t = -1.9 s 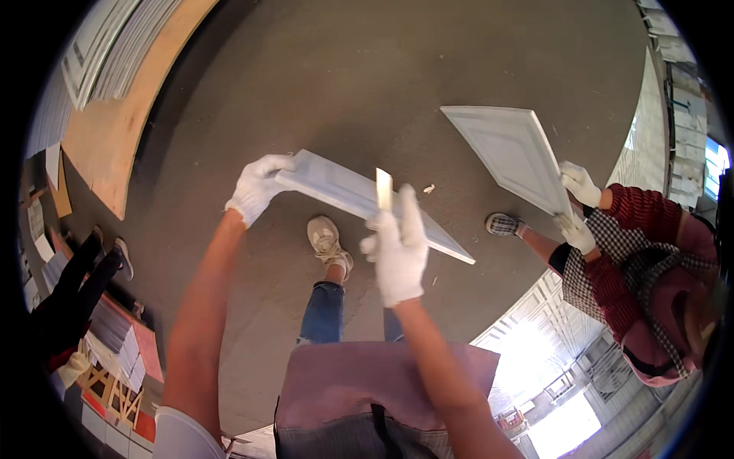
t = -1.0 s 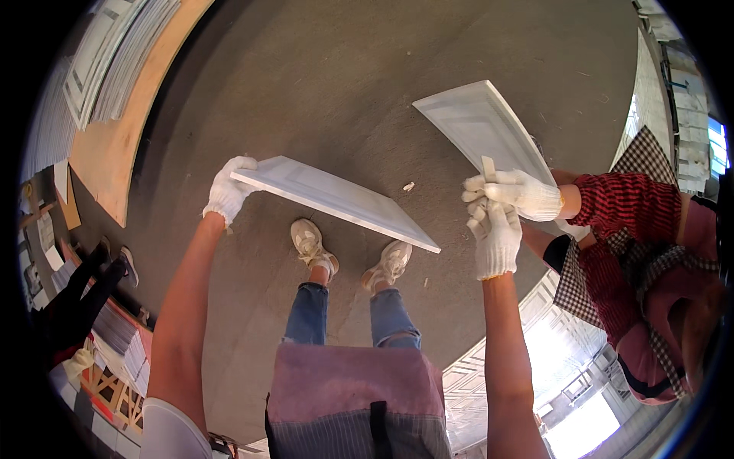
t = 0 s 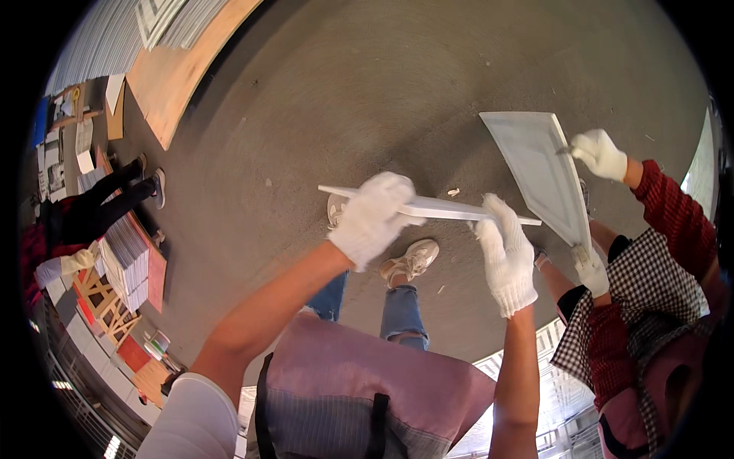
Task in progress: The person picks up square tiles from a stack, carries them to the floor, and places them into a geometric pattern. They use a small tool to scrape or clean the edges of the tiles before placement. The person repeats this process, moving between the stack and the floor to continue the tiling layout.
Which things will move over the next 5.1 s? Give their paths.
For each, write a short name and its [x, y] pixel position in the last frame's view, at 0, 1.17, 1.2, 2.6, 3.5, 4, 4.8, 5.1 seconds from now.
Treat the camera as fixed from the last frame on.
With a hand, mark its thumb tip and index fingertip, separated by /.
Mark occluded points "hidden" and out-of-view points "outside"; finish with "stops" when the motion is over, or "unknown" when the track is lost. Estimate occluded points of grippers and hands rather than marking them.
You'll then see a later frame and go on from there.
square white marble tile with grey borders: [434, 209] [417, 221] [417, 222] [413, 212] [400, 219] [406, 228] [382, 191] [393, 205]
left hand: [419, 218]/[410, 197] [395, 214]/[403, 206] [395, 214]/[402, 207] [399, 236]/[398, 233] [348, 174]/[332, 161] [361, 211]/[364, 212] [399, 246]/[385, 244] [413, 257]/[397, 254]
right hand: [477, 230]/[490, 203] [482, 273]/[481, 258] [482, 277]/[481, 262] [481, 276]/[486, 263] [414, 263]/[408, 256] [427, 283]/[425, 277] [433, 262]/[417, 253] [435, 295]/[422, 291]

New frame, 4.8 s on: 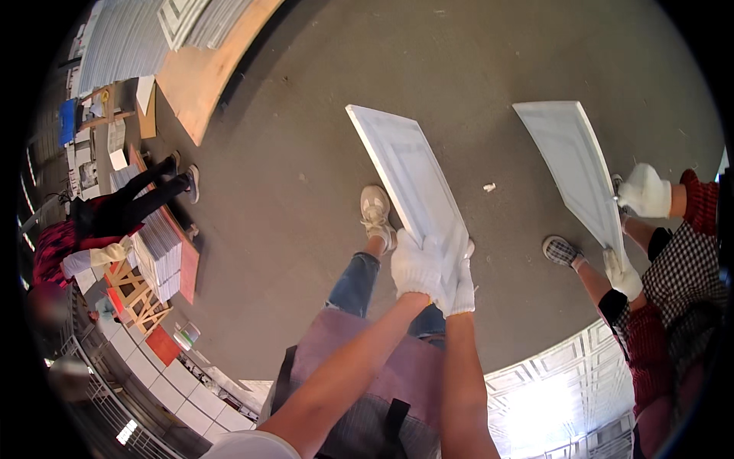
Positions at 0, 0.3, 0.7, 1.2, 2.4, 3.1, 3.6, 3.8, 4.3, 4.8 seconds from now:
square white marble tile with grey borders: [415, 184] [426, 198] [435, 205] [441, 203] [453, 205] [458, 208] [453, 205] [452, 207] stops
small flat metal scraper blade: [593, 155] [593, 155] [593, 155] [593, 155] [593, 155] [593, 155] [536, 220] [513, 242] [420, 188] hidden
left hand: [430, 239]/[417, 238] [445, 252]/[429, 248] [428, 194]/[408, 196] [434, 170]/[414, 166] [446, 170]/[419, 152] [433, 148]/[407, 114] [433, 146]/[406, 115] [434, 145]/[409, 117] [429, 138]/[415, 127] [434, 140]/[417, 126]
right hand: [467, 259]/[450, 249] [467, 294]/[454, 289] [469, 286]/[457, 283] [469, 283]/[482, 273] [478, 298]/[487, 282] [565, 281]/[580, 273] [573, 257]/[577, 247] [517, 257]/[518, 237] [456, 200]/[428, 187] [471, 267]/[460, 253]

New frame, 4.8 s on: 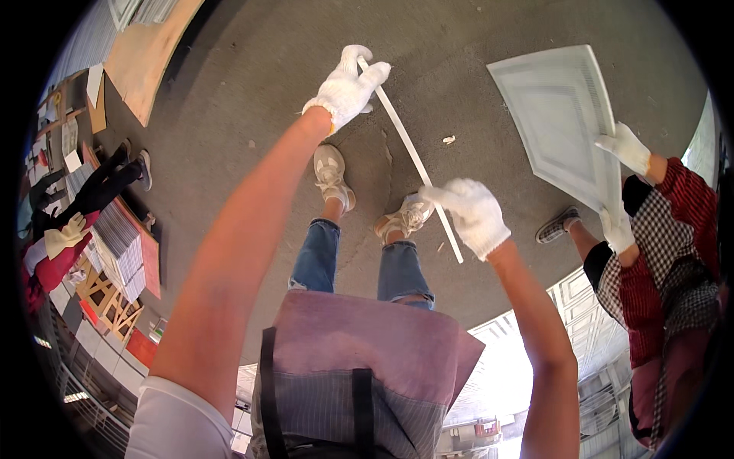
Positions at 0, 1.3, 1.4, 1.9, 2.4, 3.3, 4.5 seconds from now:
square white marble tile with grey borders: [411, 149] [422, 144] [415, 139] [408, 144] [417, 153] [406, 146] [388, 144]
small flat metal scraper blade: hidden [457, 208] [459, 208] [452, 145] [365, 64] [435, 94] [499, 97]
left hand: [387, 68]/[368, 59] [393, 61]/[367, 48] [396, 68]/[359, 52] [420, 149]/[383, 122] [425, 140]/[384, 111] [416, 144]/[378, 113] [372, 150]/[363, 117]
right hand: [441, 213]/[427, 196] [473, 228]/[476, 211] [469, 230]/[471, 213] [461, 166]/[460, 146] [381, 63]/[364, 53] [453, 112]/[452, 97] [429, 234]/[436, 223]

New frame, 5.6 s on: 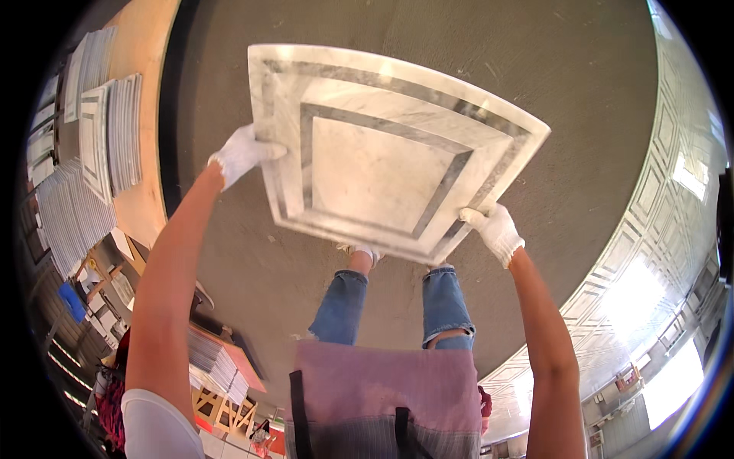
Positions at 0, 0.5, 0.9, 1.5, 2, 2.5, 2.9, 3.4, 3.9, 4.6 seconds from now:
square white marble tile with grey borders: [376, 166] [336, 404] outside hidden hidden outside outside outside outside outside
left hand: [281, 153]/[283, 138] [159, 383]/[151, 339] outside unknown
right hand: [461, 215]/[462, 211] [546, 387]/[535, 358] unknown

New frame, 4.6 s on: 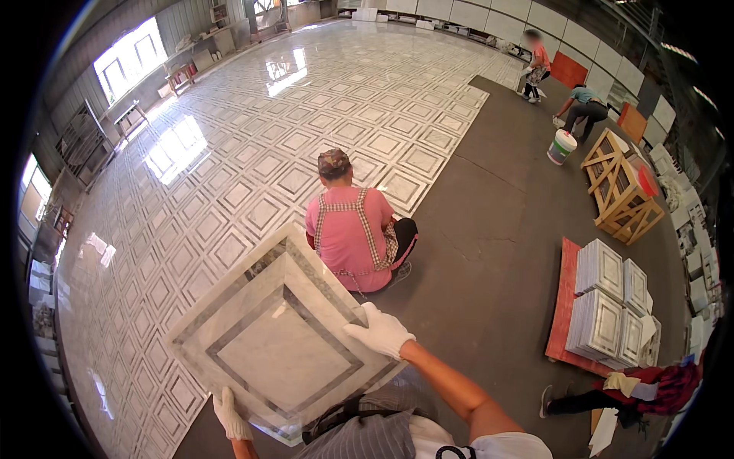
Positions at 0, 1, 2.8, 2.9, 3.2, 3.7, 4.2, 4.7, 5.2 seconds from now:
square white marble tile with grey borders: [284, 350] [294, 343] stops
right hand: [347, 327]/[365, 314] [356, 312]/[368, 300] stops

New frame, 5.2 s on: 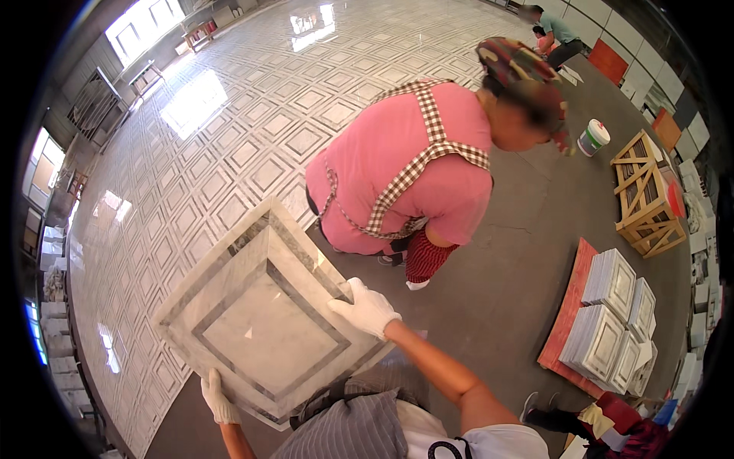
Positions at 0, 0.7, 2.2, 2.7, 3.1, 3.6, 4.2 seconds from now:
square white marble tile with grey borders: [270, 328] [267, 326] [325, 258] [342, 254] [339, 252] [341, 252] [344, 260]
left hand: [212, 370]/[212, 363] [218, 380]/[222, 374] [285, 282]/[291, 289] [312, 277]/[317, 284] stops
right hand: [332, 303]/[349, 290] [329, 293]/[341, 281] [363, 223]/[376, 226] [367, 228]/[376, 229] [362, 230]/[368, 231] [364, 231]/[370, 232] [346, 212]/[355, 213]

